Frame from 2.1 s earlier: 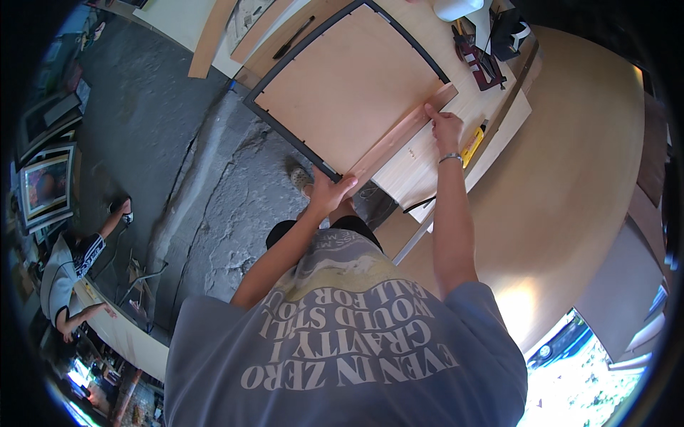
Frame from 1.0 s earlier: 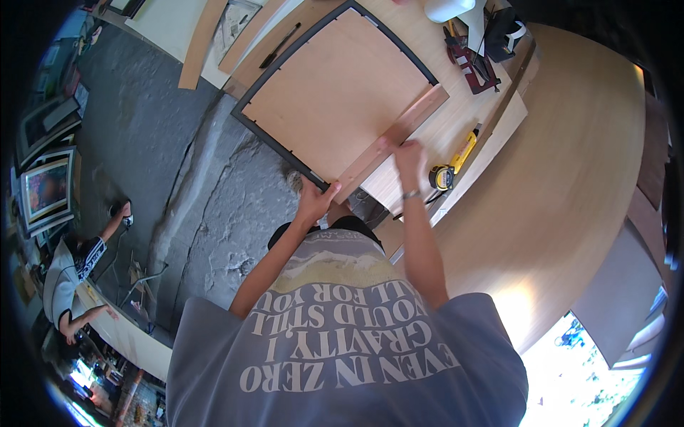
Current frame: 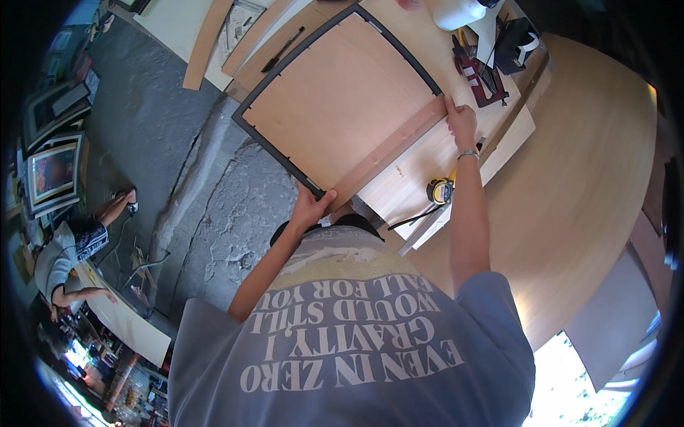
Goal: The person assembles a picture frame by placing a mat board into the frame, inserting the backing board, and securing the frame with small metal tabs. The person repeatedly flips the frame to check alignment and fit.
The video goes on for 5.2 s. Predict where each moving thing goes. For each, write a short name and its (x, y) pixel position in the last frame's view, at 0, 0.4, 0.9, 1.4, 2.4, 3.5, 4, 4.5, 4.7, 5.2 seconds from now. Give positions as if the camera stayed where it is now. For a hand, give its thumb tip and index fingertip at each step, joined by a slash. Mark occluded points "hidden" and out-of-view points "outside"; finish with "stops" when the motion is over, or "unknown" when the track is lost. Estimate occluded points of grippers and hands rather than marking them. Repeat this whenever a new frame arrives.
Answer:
roll of brown tape: hidden hidden hidden hidden (317, 214) hidden (278, 224) (296, 234) (301, 226) (284, 172)
yellow utility knife: (459, 164) (459, 164) (459, 164) (480, 149) (331, 217) (361, 158) (422, 167) stops
left hand: (336, 190)/(315, 170) (333, 190)/(311, 170) (328, 196)/(306, 178) (328, 200)/(309, 184) (310, 190)/(313, 190) (308, 224)/(301, 204) (266, 229)/(263, 208) (274, 217)/(275, 213) (264, 209)/(263, 204) (230, 116)/(229, 107)
right hand: (443, 93)/(448, 114) (380, 136)/(396, 163) (366, 188)/(372, 193) (468, 150)/(481, 148) (329, 224)/(324, 207) (346, 166)/(358, 140) (341, 213)/(353, 183) (312, 254)/(311, 235) (313, 237)/(328, 227) (284, 172)/(296, 180)

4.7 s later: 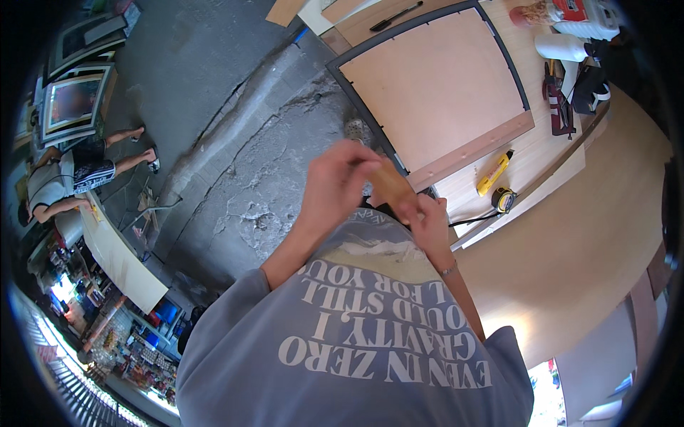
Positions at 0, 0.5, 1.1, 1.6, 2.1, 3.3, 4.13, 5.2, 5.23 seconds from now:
roll of brown tape: (397, 199) (387, 137) (384, 132) (386, 134) (386, 134) (421, 194) hidden hidden hidden
yellow utility knife: (494, 173) (494, 173) (494, 173) (494, 173) (494, 173) (494, 173) (494, 173) (426, 191) (425, 190)
left hand: (372, 169)/(372, 164) (332, 59)/(332, 51) (330, 60)/(314, 46) (335, 64)/(317, 48) (343, 53)/(342, 70) (339, 45)/(339, 59) (347, 61)/(328, 54) (377, 127)/(371, 135) (383, 136)/(376, 142)
right hand: (397, 213)/(412, 205) (391, 137)/(395, 148) (388, 133)/(393, 146) (389, 135)/(394, 147) (387, 143)/(398, 151) (414, 195)/(426, 205) (457, 196)/(460, 197) (429, 190)/(437, 189) (430, 188)/(439, 187)

